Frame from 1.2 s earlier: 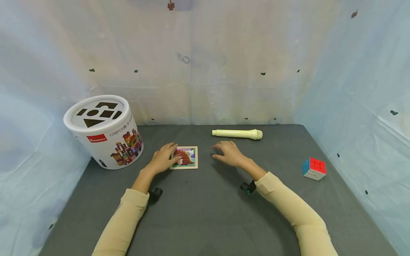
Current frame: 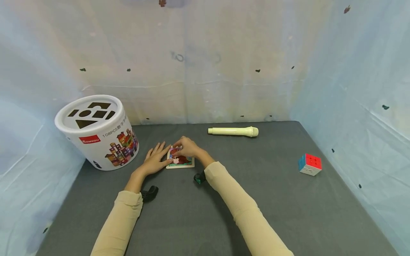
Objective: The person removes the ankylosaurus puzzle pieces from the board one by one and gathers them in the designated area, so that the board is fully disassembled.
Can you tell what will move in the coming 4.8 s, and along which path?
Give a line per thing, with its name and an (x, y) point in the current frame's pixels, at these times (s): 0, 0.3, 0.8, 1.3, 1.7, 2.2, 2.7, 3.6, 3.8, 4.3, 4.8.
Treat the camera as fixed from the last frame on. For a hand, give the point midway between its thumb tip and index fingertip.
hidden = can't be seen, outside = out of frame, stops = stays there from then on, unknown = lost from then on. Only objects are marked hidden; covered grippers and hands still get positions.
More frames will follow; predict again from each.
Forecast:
pink and red corner puzzle piece: (174, 151) (173, 151) (173, 151) (174, 150) (173, 150) (173, 148) (191, 144) (199, 147) stops
right hand: (170, 151) (169, 152) (169, 151) (169, 151) (168, 150) (168, 147) (185, 141) (194, 146) stops

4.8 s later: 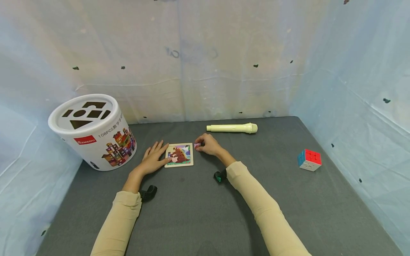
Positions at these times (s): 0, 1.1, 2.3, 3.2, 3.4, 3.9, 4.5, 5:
right hand: (192, 146) (192, 147) (172, 148) stops

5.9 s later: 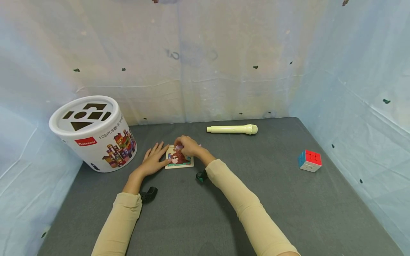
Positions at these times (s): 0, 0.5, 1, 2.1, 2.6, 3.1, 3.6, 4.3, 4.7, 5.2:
purple and red edge puzzle piece: (179, 149) (179, 148) (179, 148) (192, 139) (205, 144) (207, 145) stops
right hand: (176, 149) (176, 148) (176, 147) (188, 139) (201, 142) (203, 145) stops

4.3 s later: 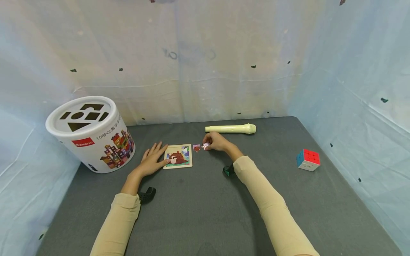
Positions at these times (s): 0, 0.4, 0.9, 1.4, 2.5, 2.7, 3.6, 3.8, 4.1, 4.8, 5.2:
right hand: (201, 147) (201, 147) (201, 147) (201, 147) (181, 151) (180, 152) (179, 153) (179, 153) (178, 150) (178, 150) (181, 145)

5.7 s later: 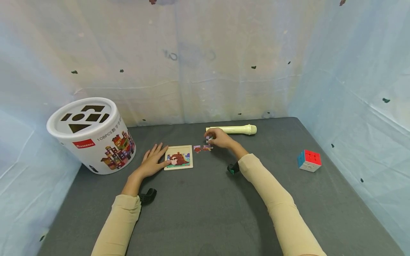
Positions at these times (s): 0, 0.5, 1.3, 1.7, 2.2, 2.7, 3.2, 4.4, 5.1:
white and purple corner puzzle piece: (208, 139) (219, 144) (219, 146) stops
right hand: (203, 140) (214, 143) (214, 145) stops

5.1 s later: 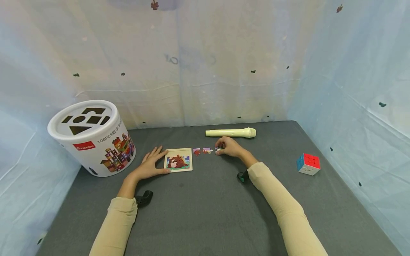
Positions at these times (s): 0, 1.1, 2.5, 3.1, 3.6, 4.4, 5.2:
red and blue edge puzzle piece: (171, 160) (171, 160) (171, 159) (171, 157) (173, 155) (191, 152) (199, 158)
right hand: (213, 151) (168, 158) (166, 162) (165, 160) (166, 155) (186, 152) (192, 160)

